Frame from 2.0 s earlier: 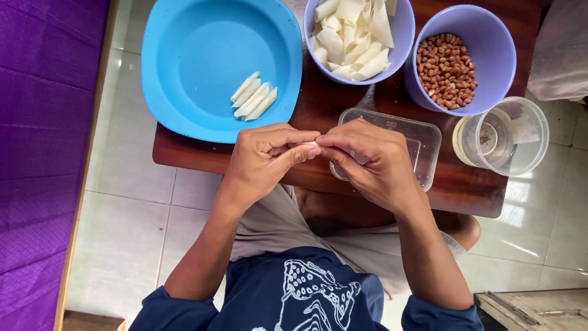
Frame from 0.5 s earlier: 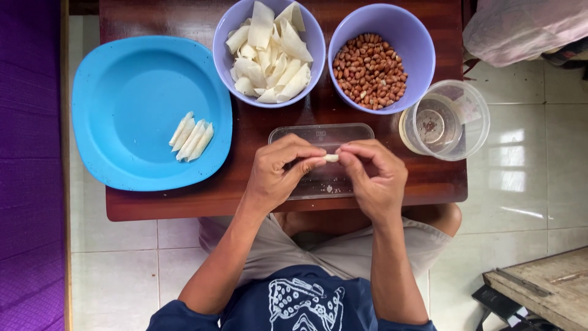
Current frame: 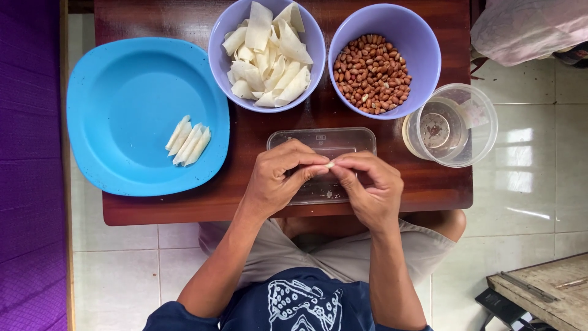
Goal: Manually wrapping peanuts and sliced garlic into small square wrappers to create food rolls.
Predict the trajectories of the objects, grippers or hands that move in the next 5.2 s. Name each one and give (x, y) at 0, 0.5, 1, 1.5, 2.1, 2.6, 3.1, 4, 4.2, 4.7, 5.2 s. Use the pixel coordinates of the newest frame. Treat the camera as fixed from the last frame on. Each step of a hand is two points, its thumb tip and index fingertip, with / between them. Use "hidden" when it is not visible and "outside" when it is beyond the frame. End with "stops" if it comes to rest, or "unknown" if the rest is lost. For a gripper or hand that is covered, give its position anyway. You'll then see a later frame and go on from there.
small white wrapped roll: (330, 165) (328, 166) (332, 167) (317, 175) hidden hidden (90, 159) (125, 147) stops
left hand: (325, 167)/(327, 163) (324, 167)/(327, 163) (324, 168)/(327, 165) (313, 177)/(318, 174) (146, 216)/(147, 209) (129, 222)/(131, 216) (109, 146)/(109, 141) (148, 130)/(145, 128) (146, 129)/(144, 126) (148, 130)/(144, 126) (141, 124)/(138, 123)
right hand: (331, 165)/(335, 165) (330, 165)/(332, 164) (338, 165)/(339, 163) (322, 171)/(325, 166) (177, 199)/(167, 185) (154, 207)/(144, 187) (146, 140)/(136, 133) (142, 136)/(138, 129) (144, 138)/(141, 131) stops

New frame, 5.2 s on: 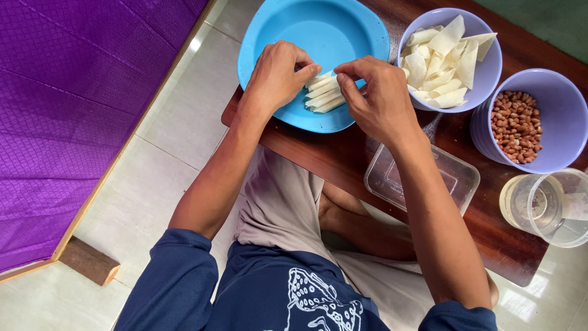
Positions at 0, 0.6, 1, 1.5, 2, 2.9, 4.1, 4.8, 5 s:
left hand: (314, 70)/(309, 68) (333, 59)/(321, 58) (336, 61)/(325, 58) (338, 61)/(330, 70) (350, 74)/(343, 80) (408, 60)/(422, 47) (451, 180)/(455, 179) (442, 168)/(446, 180) (444, 170)/(431, 187)
right hand: (340, 78)/(337, 72) (348, 77)/(344, 73) (349, 75)/(346, 69) (352, 70)/(344, 69) (367, 88)/(360, 87) (467, 121)/(461, 118) (448, 180)/(437, 179) (448, 179)/(446, 173) (447, 178)/(442, 176)

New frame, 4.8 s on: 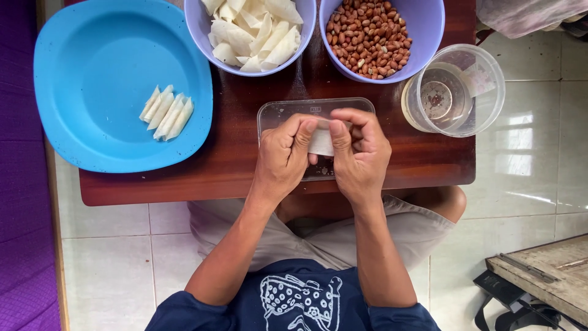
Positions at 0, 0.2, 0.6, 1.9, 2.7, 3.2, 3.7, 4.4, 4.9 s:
square white wrapper: (321, 140) (321, 136) (330, 134) (319, 139) (324, 120) (349, 141) (424, 165) (367, 149) (286, 150)
left hand: (314, 119)/(331, 126) (318, 121)/(322, 140) (323, 124)/(327, 137) (321, 137)/(323, 131) (321, 134)/(335, 127) (352, 143)/(347, 137) (430, 168)/(436, 161) (378, 154)/(383, 139) (273, 153)/(276, 145)
right hand: (334, 121)/(333, 114) (333, 121)/(330, 119) (330, 119)/(337, 103) (332, 126)/(332, 127) (337, 131)/(334, 128) (358, 146)/(378, 124) (430, 164)/(426, 156) (386, 146)/(376, 139) (277, 150)/(285, 115)

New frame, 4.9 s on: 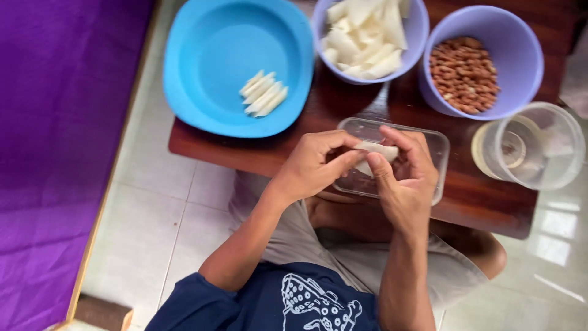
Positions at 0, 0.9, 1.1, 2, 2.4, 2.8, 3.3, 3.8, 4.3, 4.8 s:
square white wrapper: (374, 154) (372, 146) (372, 147) (378, 159) (379, 159) (383, 158) (389, 154) (389, 161) (396, 149) (386, 153)
left hand: (360, 154)/(365, 148) (348, 136)/(356, 137) (352, 139)/(353, 134) (362, 149)/(357, 149) (360, 150)/(356, 149) (363, 145)/(359, 149) (380, 154)/(381, 146) (371, 155)/(380, 161) (368, 142)/(378, 137) (375, 160)/(381, 148)
right hand: (366, 152)/(381, 125) (380, 139)/(384, 139) (372, 144)/(382, 132) (361, 152)/(367, 148) (362, 152)/(369, 148) (367, 153)/(370, 149) (406, 153)/(406, 145) (405, 160)/(402, 163) (417, 167)/(409, 156) (384, 166)/(384, 162)

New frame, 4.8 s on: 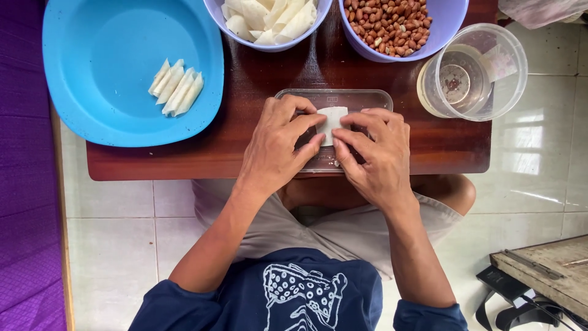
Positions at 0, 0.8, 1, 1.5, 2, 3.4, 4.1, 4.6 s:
square white wrapper: (332, 124) (329, 127) (332, 129) (334, 139) (332, 125) (341, 126) (344, 132) (344, 132)
left hand: (322, 135)/(324, 120) (330, 138)/(323, 126) (330, 139)/(322, 129) (330, 143)/(324, 133) (326, 132)/(320, 125) (327, 118)/(327, 109) (355, 70)/(361, 40) (355, 74)/(363, 42)
right hand: (333, 138)/(332, 134) (346, 129)/(344, 126) (350, 128)/(343, 126) (347, 143)/(341, 141) (342, 131)/(340, 127) (358, 130)/(356, 120) (408, 18)/(403, 12) outside

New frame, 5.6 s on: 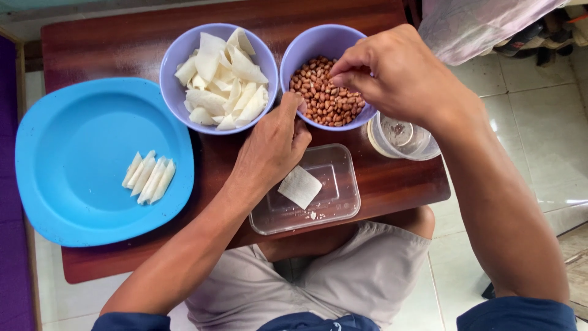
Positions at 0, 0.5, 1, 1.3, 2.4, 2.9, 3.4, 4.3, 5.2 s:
square white wrapper: (300, 187) (300, 187) (298, 181) (297, 180) (298, 180) (296, 180) (291, 184) (290, 183) (288, 180)
left hand: (299, 131)/(297, 103) (293, 202)/(296, 193) (296, 201)/(294, 201) (294, 200)/(293, 200) (296, 201)/(295, 199) (292, 201)/(294, 202) (291, 198)/(290, 199) (291, 201)/(290, 197) (289, 201)/(288, 191)
right hand: (349, 81)/(337, 69) (323, 204)/(310, 190) (300, 197)/(299, 195) (301, 203)/(297, 194) (303, 199)/(300, 200) (303, 198)/(303, 197) (300, 198)/(305, 196) (302, 197)/(304, 191) (297, 194)/(296, 188)

